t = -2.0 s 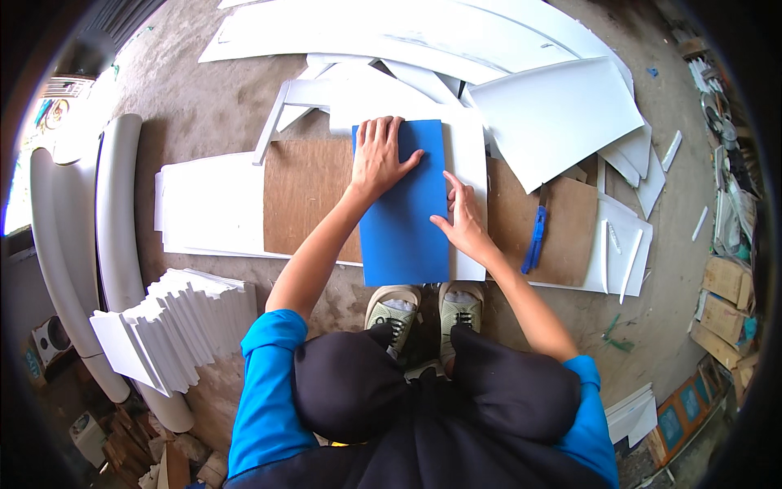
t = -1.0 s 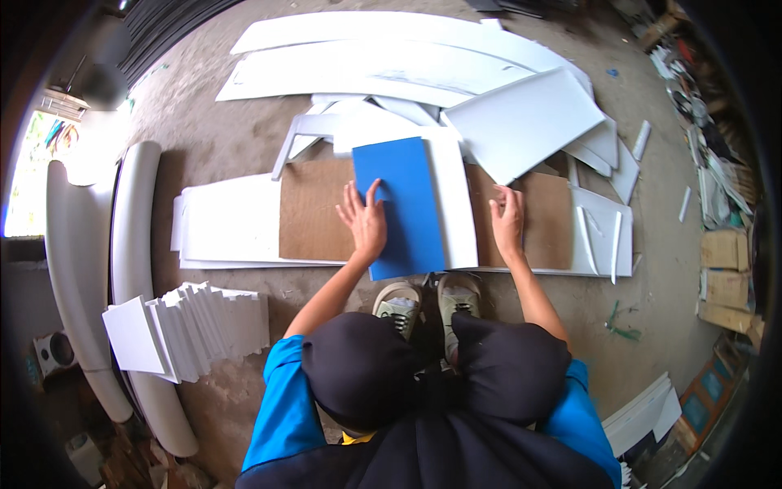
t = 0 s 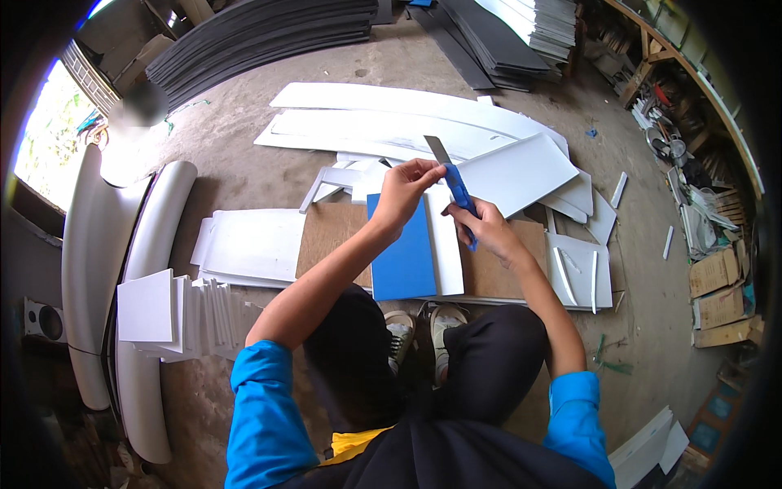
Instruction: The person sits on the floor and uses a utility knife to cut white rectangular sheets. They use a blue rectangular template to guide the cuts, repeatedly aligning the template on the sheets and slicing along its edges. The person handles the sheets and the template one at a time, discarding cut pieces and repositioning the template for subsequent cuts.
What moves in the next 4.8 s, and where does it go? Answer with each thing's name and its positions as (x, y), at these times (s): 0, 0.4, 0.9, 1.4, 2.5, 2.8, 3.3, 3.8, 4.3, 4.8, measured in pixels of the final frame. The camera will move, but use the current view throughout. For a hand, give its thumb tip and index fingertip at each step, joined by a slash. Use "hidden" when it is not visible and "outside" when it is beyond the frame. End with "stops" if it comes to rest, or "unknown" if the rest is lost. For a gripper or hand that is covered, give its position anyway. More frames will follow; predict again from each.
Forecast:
blue utility knife: (457, 187) (450, 185) (458, 192) (446, 194) (429, 209) (428, 212) (440, 282) (438, 281) (447, 311) (444, 230)
left hand: (443, 169)/(443, 174) (441, 170)/(436, 175) (438, 172)/(428, 169) (443, 168)/(438, 179) (417, 272)/(419, 220) (418, 276)/(417, 220) (417, 270)/(413, 222) (418, 294)/(416, 241) (421, 296)/(419, 241) (417, 290)/(415, 235)
right hand: (452, 203)/(449, 217) (454, 187)/(457, 216) (462, 194)/(458, 188) (450, 201)/(453, 176) (425, 210)/(434, 208) (424, 215)/(433, 209) (441, 283)/(444, 278) (433, 278)/(442, 274) (441, 305)/(448, 303) (442, 224)/(448, 221)

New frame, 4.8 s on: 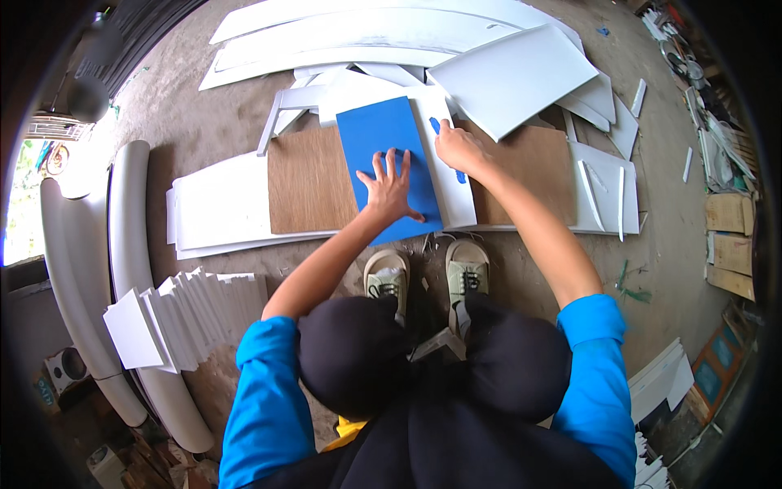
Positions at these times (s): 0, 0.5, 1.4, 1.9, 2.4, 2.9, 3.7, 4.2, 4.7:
blue utility knife: (446, 147) (423, 121) (449, 193) (436, 129) (424, 124) (456, 222) (422, 127) (453, 215) (451, 223)
right hand: (442, 137)/(449, 131) (419, 114)/(425, 107) (439, 182)/(443, 176) (429, 122)/(436, 121) (418, 112)/(425, 108) (442, 204)/(448, 196) (414, 115)/(423, 114) (442, 200)/(446, 193) (444, 214)/(448, 210)

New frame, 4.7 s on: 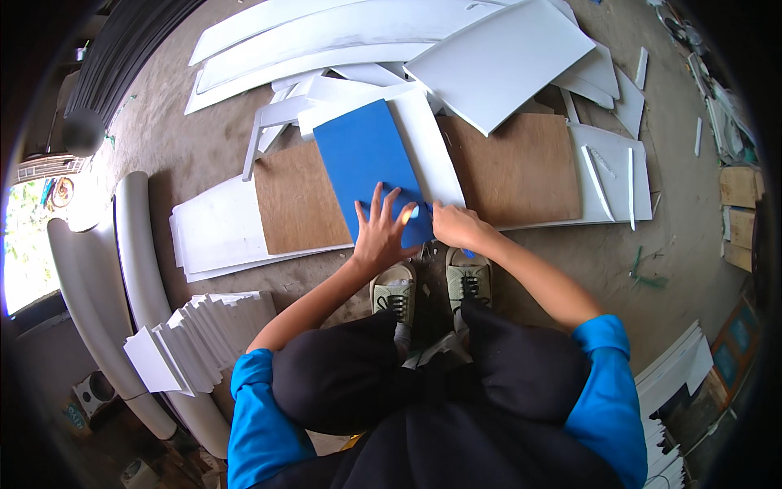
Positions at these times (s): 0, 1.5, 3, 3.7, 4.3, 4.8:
blue rectangular template: (373, 175) (369, 148) (371, 155) stops
blue utility knife: (447, 227) (468, 190) (400, 95) (399, 106) (456, 223) (435, 132)
white rectangular foam sheet: (428, 153) (419, 121) (399, 130) stops
left hand: (412, 244)/(414, 202) (416, 210)/(410, 174) (405, 193)/(375, 131) stops
right hand: (439, 219)/(443, 213) (461, 198)/(464, 167) (392, 93)/(404, 90) (393, 101)/(399, 102) (459, 227)/(462, 225) (434, 139)/(444, 134)

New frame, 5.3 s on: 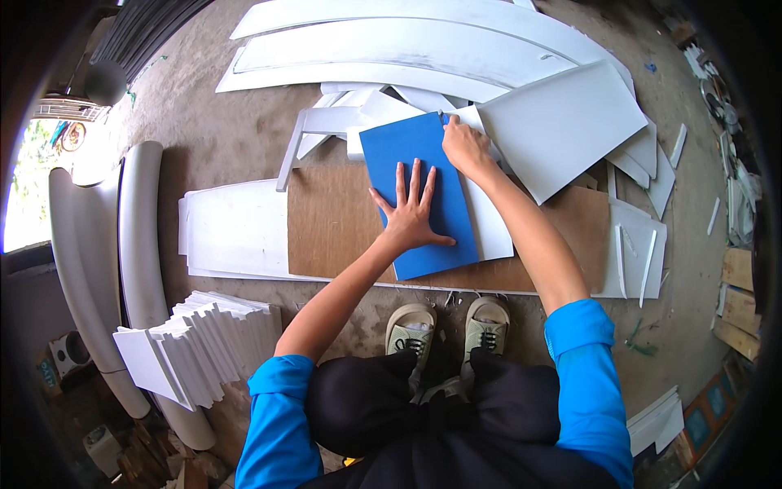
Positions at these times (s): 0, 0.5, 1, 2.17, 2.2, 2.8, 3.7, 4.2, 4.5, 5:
blue rectangular template: (419, 194) (419, 196) (420, 196) (418, 200) (418, 199) (439, 301) (465, 356) (469, 327) (419, 210) (351, 223)
blue utility knife: (455, 134) (455, 152) (485, 254) (537, 243) (538, 240) (609, 144) (649, 179) (667, 171) (736, 214) (641, 180)
white rectangular foam sheet: (486, 210) (486, 210) (486, 210) (495, 187) (496, 187) (586, 443) (581, 431) (603, 373) (677, 201) (511, 305)
left hand: (450, 245)/(432, 170) (450, 245)/(431, 169) (449, 241)/(430, 165) (434, 151)/(405, 116) (433, 150)/(406, 116) (473, 203)/(432, 125) (503, 243)/(474, 171) (454, 165)/(386, 131) (343, 142)/(308, 136) (439, 160)/(397, 103)
right hand: (447, 128)/(456, 130) (451, 142)/(457, 139) (479, 249)/(486, 248) (531, 242)/(527, 237) (531, 239)/(527, 234) (597, 159)/(582, 160) (600, 191)/(635, 144) (637, 164)/(664, 152) (726, 187)/(738, 201) (614, 166)/(626, 148)

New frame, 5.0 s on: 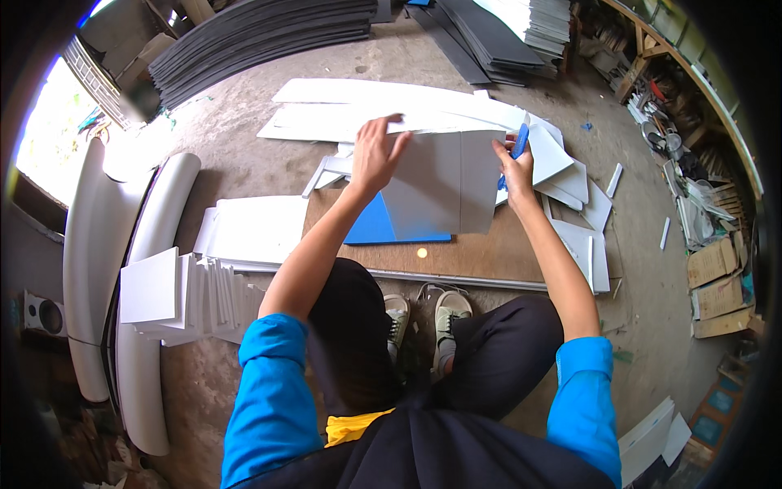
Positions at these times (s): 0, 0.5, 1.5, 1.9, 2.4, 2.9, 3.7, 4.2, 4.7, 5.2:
blue utility knife: (517, 149) (520, 179) (499, 141) (492, 177) (470, 182) (465, 186) (464, 187) (461, 182) (464, 187) (463, 188)
white rectangular foam sheet: (440, 181) (447, 202) (431, 192) stops
left hand: (407, 136)/(393, 117) (431, 181)/(425, 164) (447, 162)/(441, 145) (454, 163)/(449, 155) (452, 162)/(444, 156) (451, 163)/(448, 153) (450, 162)/(447, 153) (450, 163)/(443, 157) stops
right hand: (494, 142)/(507, 139) (512, 174)/(515, 168) (500, 154)/(507, 163) (491, 200)/(498, 197) (473, 192)/(474, 207) (469, 196)/(470, 212) (466, 199)/(470, 213) (462, 190)/(466, 206) (463, 197)/(466, 212) (463, 196)/(465, 212)

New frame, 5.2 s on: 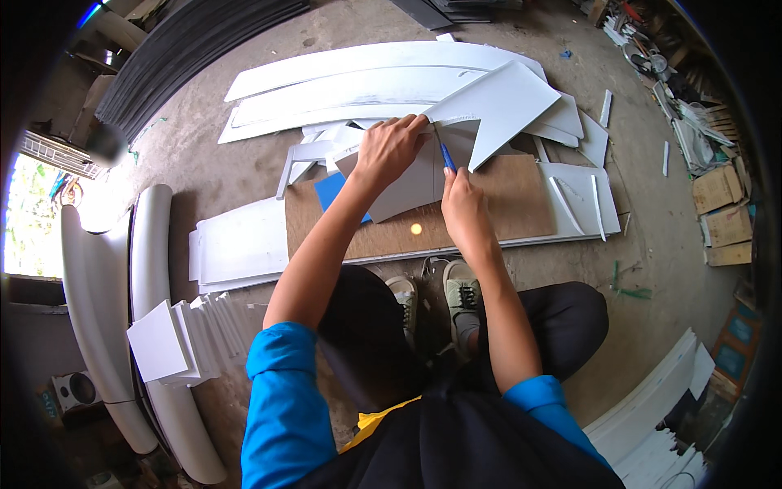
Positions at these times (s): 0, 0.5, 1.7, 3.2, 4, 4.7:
blue utility knife: (447, 159) (448, 157) (445, 157) (444, 206) (471, 181) (445, 205)
left hand: (427, 137)/(418, 128) (428, 135)/(417, 127) (435, 129)/(423, 120) (438, 137)/(427, 120) (429, 139)/(436, 115) (432, 143)/(442, 120)
right hand: (448, 169)/(455, 185) (449, 166)/(457, 182) (448, 165)/(455, 182) (448, 210)/(455, 220) (480, 192)/(481, 207) (447, 208)/(454, 219)

